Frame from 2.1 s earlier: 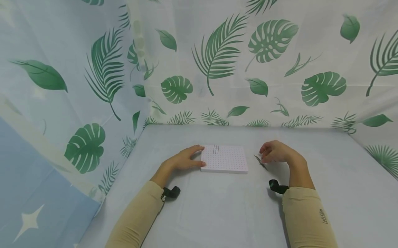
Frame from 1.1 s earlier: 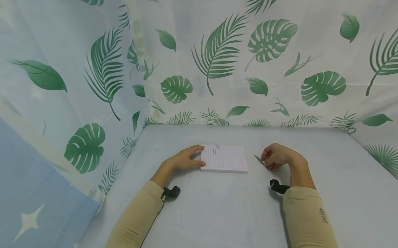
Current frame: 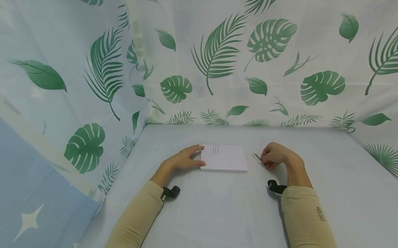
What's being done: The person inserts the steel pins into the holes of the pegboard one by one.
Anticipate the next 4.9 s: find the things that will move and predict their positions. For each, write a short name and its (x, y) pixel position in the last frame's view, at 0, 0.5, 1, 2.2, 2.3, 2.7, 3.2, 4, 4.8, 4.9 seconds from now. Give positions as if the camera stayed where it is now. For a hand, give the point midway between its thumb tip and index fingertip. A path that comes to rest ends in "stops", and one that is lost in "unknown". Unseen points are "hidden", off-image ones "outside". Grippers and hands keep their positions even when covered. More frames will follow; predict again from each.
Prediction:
thin steel pin: hidden hidden hidden (262, 150) (261, 150) (256, 147) (244, 142) (228, 146) (221, 149) (220, 149)
right hand: (268, 161) (267, 161) (267, 160) (265, 143) (264, 142) (261, 138) (250, 134) (236, 140) (229, 146) (228, 146)

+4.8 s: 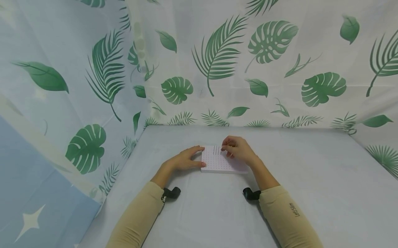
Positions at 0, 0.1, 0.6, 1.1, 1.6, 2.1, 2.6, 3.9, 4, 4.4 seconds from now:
right hand: (229, 147) (229, 147) (228, 148) (227, 149) (226, 148) (227, 149) (226, 149) (236, 144) (239, 144) (246, 140)

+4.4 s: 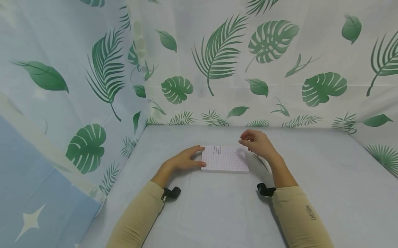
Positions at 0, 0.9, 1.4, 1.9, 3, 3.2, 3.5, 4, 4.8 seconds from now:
thin steel pin: hidden hidden hidden hidden hidden hidden hidden (265, 157) (261, 149)
right hand: (246, 140) (258, 145) (261, 150) (268, 159) (269, 162) (269, 162) (269, 162) (269, 159) (265, 143)

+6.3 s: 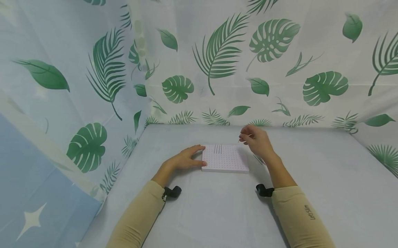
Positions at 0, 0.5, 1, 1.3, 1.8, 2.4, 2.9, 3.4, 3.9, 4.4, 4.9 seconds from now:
thin steel pin: (239, 141) (234, 143) (227, 147) (226, 148) stops
right hand: (248, 134) (241, 137) (234, 142) (233, 143) (232, 145) (231, 147) stops

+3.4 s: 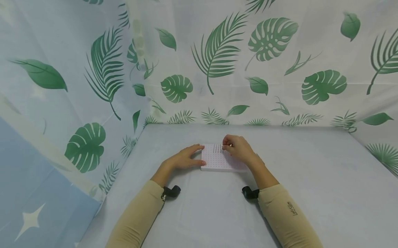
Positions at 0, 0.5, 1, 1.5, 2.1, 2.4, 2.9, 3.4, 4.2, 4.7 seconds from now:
right hand: (229, 146) (229, 146) (229, 146) (229, 148) (238, 143) (242, 141) (248, 141) (256, 143) (264, 150) (265, 155)

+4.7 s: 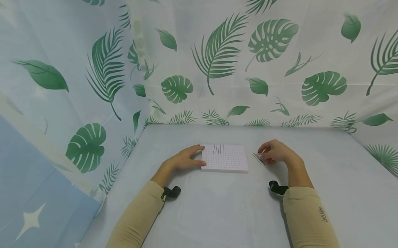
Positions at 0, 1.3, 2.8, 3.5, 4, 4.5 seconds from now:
thin steel pin: hidden (258, 155) (260, 152) (253, 147) (246, 145) (238, 144)
right hand: (265, 156) (265, 157) (265, 150) (258, 141) (251, 140) (244, 138)

